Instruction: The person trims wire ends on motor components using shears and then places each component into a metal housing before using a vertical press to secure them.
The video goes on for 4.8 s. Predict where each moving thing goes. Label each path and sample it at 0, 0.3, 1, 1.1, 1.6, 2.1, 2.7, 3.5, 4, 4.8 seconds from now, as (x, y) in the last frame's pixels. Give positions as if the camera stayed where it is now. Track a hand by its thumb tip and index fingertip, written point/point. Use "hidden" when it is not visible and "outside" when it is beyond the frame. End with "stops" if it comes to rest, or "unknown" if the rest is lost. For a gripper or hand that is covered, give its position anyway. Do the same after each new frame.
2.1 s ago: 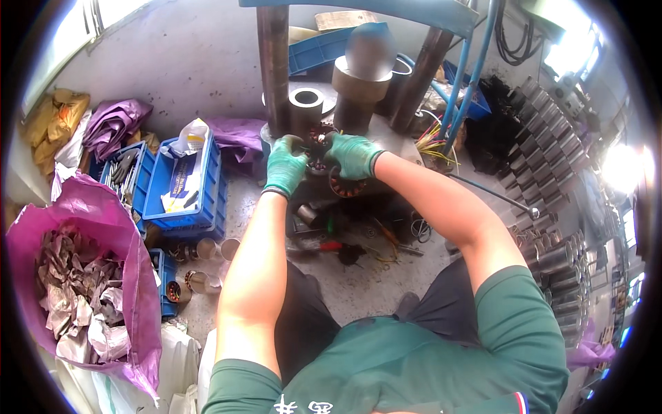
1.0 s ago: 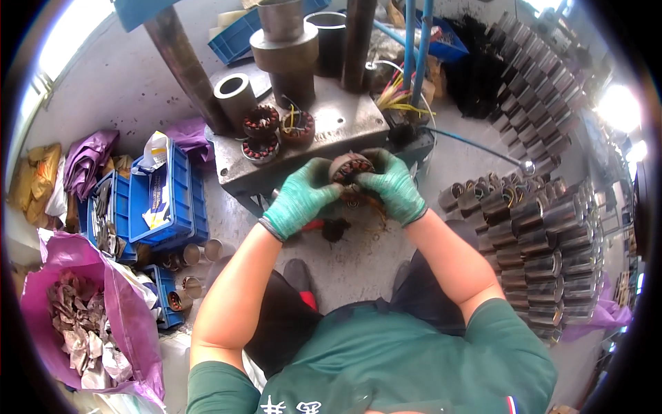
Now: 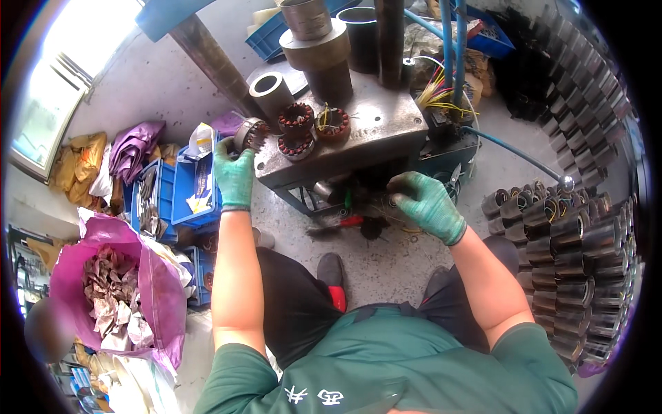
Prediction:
copper-wound stator with yellow, blue and white leads: (296, 146) (296, 146) (298, 139) (298, 145) (310, 151) (390, 187) (394, 189) (384, 238) (370, 218) (362, 206)
black-handled shears: (453, 186) (453, 186) (453, 186) (453, 186) (453, 186) (453, 186) (453, 186) (453, 186) (453, 182) (409, 212)
left hand: (253, 150)/(241, 138) (266, 154)/(261, 141) (301, 146)/(291, 123) (291, 142)/(284, 128) (286, 142)/(298, 136) (365, 177)/(377, 151) (378, 189)/(379, 180) (385, 228)/(387, 219) (381, 205)/(387, 201) (359, 184)/(366, 182)
right hand: (397, 198)/(392, 182) (387, 209)/(383, 194) (386, 226)/(377, 211) unknown

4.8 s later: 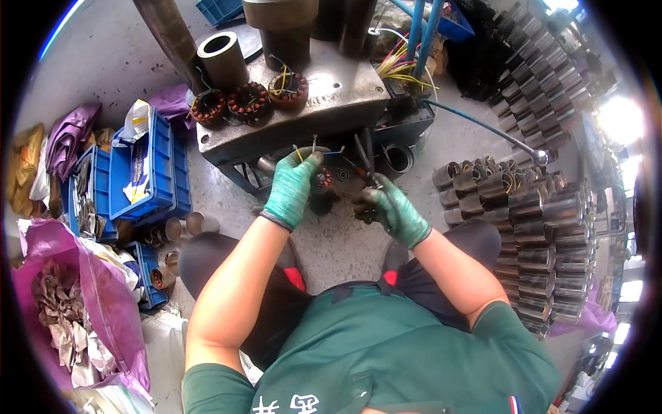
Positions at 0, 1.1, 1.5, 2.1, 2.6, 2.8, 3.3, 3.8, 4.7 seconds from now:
copper-wound stator with yellow, blue and white leads: (322, 179) (327, 195) (325, 195) (326, 204) (328, 200) (324, 200) (326, 206) stops
black-handled shears: (370, 184) (361, 198) (360, 203) (352, 198) (358, 205) (359, 204) (358, 203) (365, 186) (369, 181)
left hand: (317, 155)/(323, 153) (322, 170)/(326, 168) (317, 170)/(322, 164) (326, 182)/(324, 178) (324, 178)/(323, 173) (318, 180)/(315, 174) (330, 189)/(330, 182) (327, 192)/(323, 181) (329, 191)/(325, 182)
right hand: (370, 187)/(361, 180) (348, 200)/(347, 202) (347, 205)/(346, 208) (346, 213)/(351, 189) (347, 206)/(343, 208) (349, 209)/(344, 203) (349, 217)/(346, 197) (352, 203)/(348, 184) (354, 191)/(355, 175)

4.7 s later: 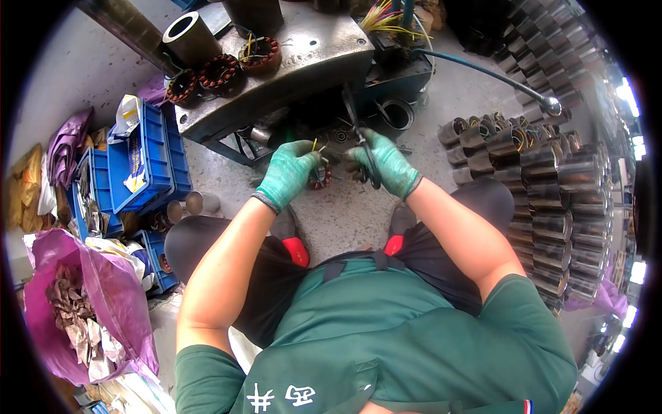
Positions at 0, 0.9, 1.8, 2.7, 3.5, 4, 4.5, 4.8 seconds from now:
copper-wound stator with yellow, blue and white leads: (320, 175) (313, 166) (324, 137) (348, 130) (350, 126) (351, 123) (365, 125) (403, 60)
black-handled shears: (361, 140) (370, 139) (404, 115) stops
left hand: (317, 153)/(315, 145) (302, 143)/(313, 136) (279, 113)/(289, 95) (344, 134)/(343, 116) (351, 136)/(349, 121) (361, 153)/(358, 137) (353, 150)/(366, 123) (346, 97)/(366, 68)
right hand: (344, 151)/(346, 134) (363, 128)/(364, 132) (333, 125)/(320, 122) (361, 134)/(351, 127) (361, 111)/(344, 120) (372, 102)/(347, 103) (371, 101)/(348, 97) (409, 64)/(368, 62)

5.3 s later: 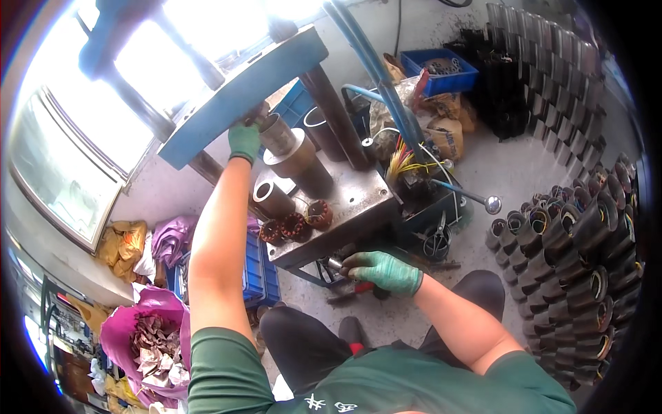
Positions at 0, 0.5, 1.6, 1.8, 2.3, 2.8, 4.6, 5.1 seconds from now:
copper-wound stator with yellow, blue and white leads: (258, 112) (271, 115) stops
shiny cylindrical metal housing: hidden hidden hidden hidden hidden hidden (278, 328) (231, 258)
left hand: (259, 115)/(255, 112) (273, 119)/(268, 116) (276, 118)/(264, 116) (275, 118)/(264, 116) (272, 118)/(267, 111) (258, 293)/(261, 292) (266, 334)/(269, 333) (222, 268)/(227, 254)
right hand: (352, 273)/(343, 265) (352, 278)/(347, 269) (356, 282)/(352, 270) (355, 284)/(352, 272) (362, 288)/(361, 276) (394, 288)/(386, 268) unknown

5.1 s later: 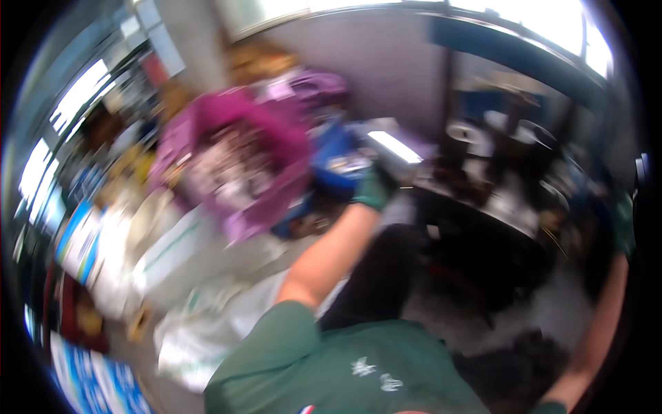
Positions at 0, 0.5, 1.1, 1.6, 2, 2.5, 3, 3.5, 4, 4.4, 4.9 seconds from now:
shiny cylindrical metal housing: (393, 153) (470, 89) (488, 72) (513, 79) (510, 75) (511, 81) (512, 83) (511, 85) (516, 86) (514, 86) (510, 87)
blue press lever with ball knob: hidden (584, 246) (584, 247) (583, 254) (562, 281) (551, 295) (553, 292) (579, 247) (558, 285) (549, 292) (548, 293)
left hand: (378, 152)/(390, 147) (466, 83)/(469, 89) (496, 66)/(476, 57) (523, 78)/(506, 60) (517, 91)/(501, 75) (518, 115)/(501, 91) (518, 114)/(502, 94) (517, 114)/(500, 94) (523, 119)/(506, 93) (523, 119)/(504, 96) (512, 104)/(504, 96)
right hand: (618, 199)/(616, 190) (608, 197)/(615, 195) (604, 201)/(607, 205) (606, 219)/(606, 225) (556, 309)/(558, 304) (532, 336)/(534, 341) (538, 330)/(539, 333) (604, 224)/(605, 221) (547, 321)/(549, 314) (532, 328)/(534, 338) (531, 330)/(533, 338)

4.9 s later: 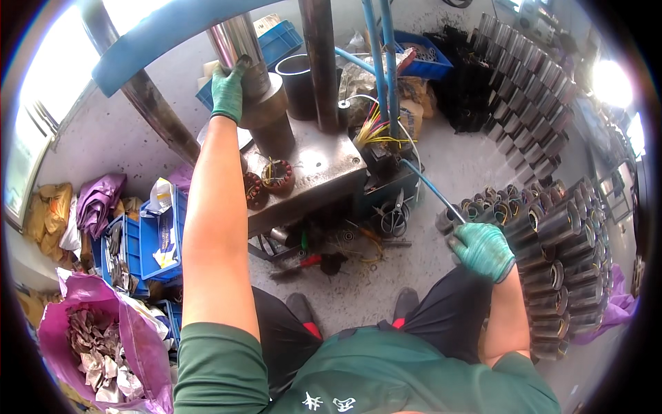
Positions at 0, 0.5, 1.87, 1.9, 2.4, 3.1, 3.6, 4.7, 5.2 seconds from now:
shiny cylindrical metal housing: (234, 42) (236, 50) (243, 58) (242, 59) (244, 61) (242, 62) (244, 61) (234, 97) (245, 177)
blue press lever with ball knob: (437, 193) (436, 192) (439, 181) (438, 180) (439, 185) (436, 180) (439, 181) (432, 122) (416, 174)
left hand: (246, 58)/(236, 57) (250, 61)/(234, 59) (254, 69)/(240, 66) (253, 70)/(240, 66) (260, 69)/(243, 68) (259, 71)/(242, 69) (262, 70)/(243, 67) (257, 112)/(224, 96) (238, 178)/(247, 161)
right hand: (452, 244)/(461, 244) (449, 243)/(461, 244) (466, 223)/(459, 212) (467, 215)/(460, 204) (469, 233)/(461, 226) (469, 220)/(459, 210) (470, 219)/(460, 209) (425, 45)/(444, 43) (448, 208)/(440, 184)

